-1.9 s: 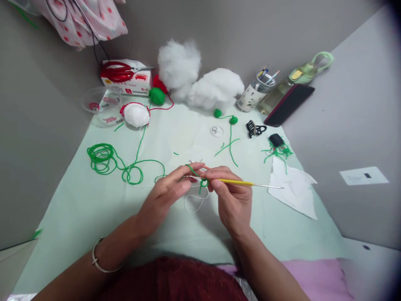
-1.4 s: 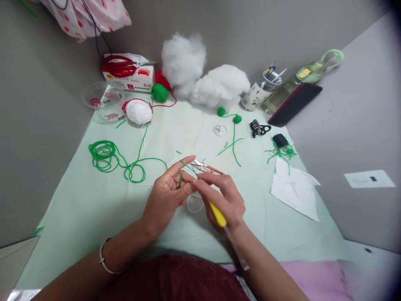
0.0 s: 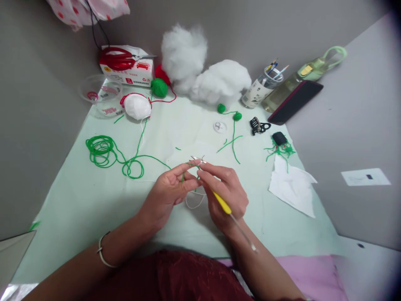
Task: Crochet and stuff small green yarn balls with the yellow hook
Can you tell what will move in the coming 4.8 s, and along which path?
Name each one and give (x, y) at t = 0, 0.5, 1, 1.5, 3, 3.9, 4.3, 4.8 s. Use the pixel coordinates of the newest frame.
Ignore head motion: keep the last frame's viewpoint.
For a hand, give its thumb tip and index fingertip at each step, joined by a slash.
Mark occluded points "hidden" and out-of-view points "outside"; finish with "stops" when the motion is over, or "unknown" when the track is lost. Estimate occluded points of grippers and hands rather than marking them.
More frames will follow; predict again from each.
yellow crochet hook: (222, 204) (240, 170) (237, 169) (215, 212) (232, 208) (207, 209) (239, 169) (233, 211)
left hand: (202, 178)/(202, 162) (197, 174)/(200, 165) stops
right hand: (206, 180)/(196, 175) (221, 171)/(210, 173) (216, 169)/(208, 170) (204, 187)/(192, 181) (206, 189)/(197, 181) (199, 185)/(188, 178) (221, 170)/(212, 174) (207, 187)/(196, 179)

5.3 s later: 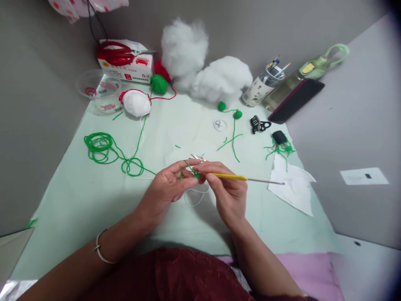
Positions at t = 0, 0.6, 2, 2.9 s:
yellow crochet hook: (229, 176) (235, 164) (211, 171) (210, 173)
small green crochet piece: (197, 176) (193, 173) (189, 174) (189, 174)
left hand: (198, 174)/(199, 160) (195, 172)/(197, 167) (191, 167)/(187, 173) (189, 168)/(186, 175)
right hand: (211, 173)/(202, 173) (222, 166)/(213, 168) unknown

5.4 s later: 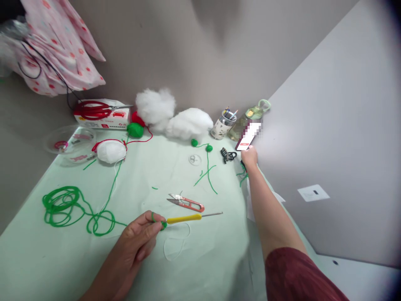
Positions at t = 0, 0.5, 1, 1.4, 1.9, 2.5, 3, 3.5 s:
yellow crochet hook: (185, 219) (185, 219) (184, 218) (184, 218) (184, 219) (199, 243) (184, 290) outside
small green crochet piece: (164, 225) (164, 225) (163, 225) (163, 224) (163, 224) (168, 245) (142, 281) (136, 293)
maroon smartphone: hidden (249, 136) (249, 136) (249, 136) (228, 141) (174, 155) (50, 175) (36, 195)
left hand: (162, 218)/(160, 225) (162, 218)/(161, 227) (162, 218)/(160, 227) (162, 217)/(160, 227) (164, 218)/(161, 226) (168, 242)/(165, 243) (141, 275)/(142, 273) (132, 289)/(139, 278)

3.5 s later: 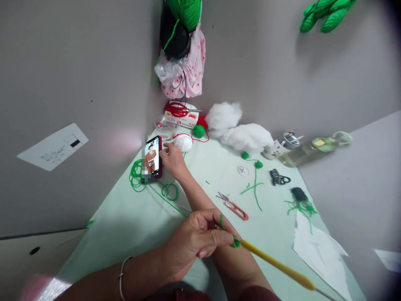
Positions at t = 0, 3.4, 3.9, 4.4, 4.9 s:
yellow crochet hook: (277, 264) (175, 163) (176, 167) (166, 162) (176, 234)
small green crochet piece: (236, 243) (158, 166) (161, 166) (151, 165) (155, 223)
maroon smartphone: (152, 158) (152, 146) (152, 146) (152, 146) (150, 158)
loose coils of green yarn: (144, 180) (156, 194) (163, 200) (191, 223) (181, 203)
left hand: (236, 239)/(232, 236) (161, 164)/(156, 166) (162, 165)/(160, 164) (153, 161)/(148, 165) (157, 216)/(152, 219)
right hand: (162, 152)/(159, 147) (157, 179)/(152, 178) (158, 202)/(156, 203) (185, 209)/(185, 213) (145, 154)/(140, 155)

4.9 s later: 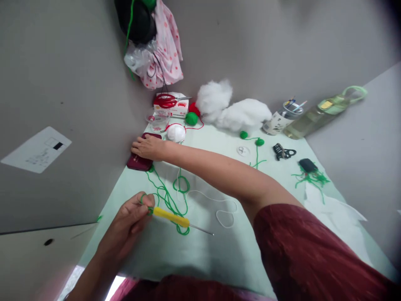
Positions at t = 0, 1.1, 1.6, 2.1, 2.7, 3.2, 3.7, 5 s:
yellow crochet hook: (172, 217) (176, 217) (178, 218) (181, 214) (184, 209) (190, 219) (191, 223) (258, 199)
small green crochet piece: (150, 210) (157, 210) (159, 211) (164, 207) (168, 203) (173, 214) (174, 216) (233, 196)
maroon smartphone: (143, 153) (137, 142) (136, 135) (137, 133) (140, 136) (140, 137) (141, 136) (160, 140)
left hand: (149, 203)/(148, 207) (158, 203)/(156, 209) (159, 202)/(157, 208) unknown
right hand: (138, 150)/(136, 152) (140, 139)/(129, 137) (141, 135)/(129, 128) (139, 132)/(131, 127) (141, 137)/(131, 128) (137, 129)/(138, 140) (145, 133)/(141, 141) (237, 197)/(237, 191)

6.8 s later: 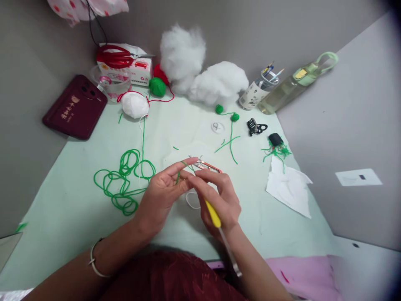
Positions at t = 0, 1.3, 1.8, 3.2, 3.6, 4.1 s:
yellow crochet hook: (213, 214) (194, 182) (188, 187) (213, 194) (236, 203) (228, 198)
small green crochet piece: (191, 176) (155, 181) (151, 183) (183, 189) (197, 199) (196, 194)
maroon smartphone: (76, 107) (67, 108) (75, 111) (64, 108) stops
left hand: (199, 178)/(198, 161) (153, 170)/(152, 178) (149, 171)/(154, 180) (180, 180)/(177, 183) (199, 199)/(198, 182) (198, 192)/(199, 184)
right hand: (199, 186)/(190, 178) (109, 114)/(78, 94) (96, 104)/(69, 87) (191, 196)/(182, 180) (209, 197)/(201, 192) (199, 197)/(200, 193)

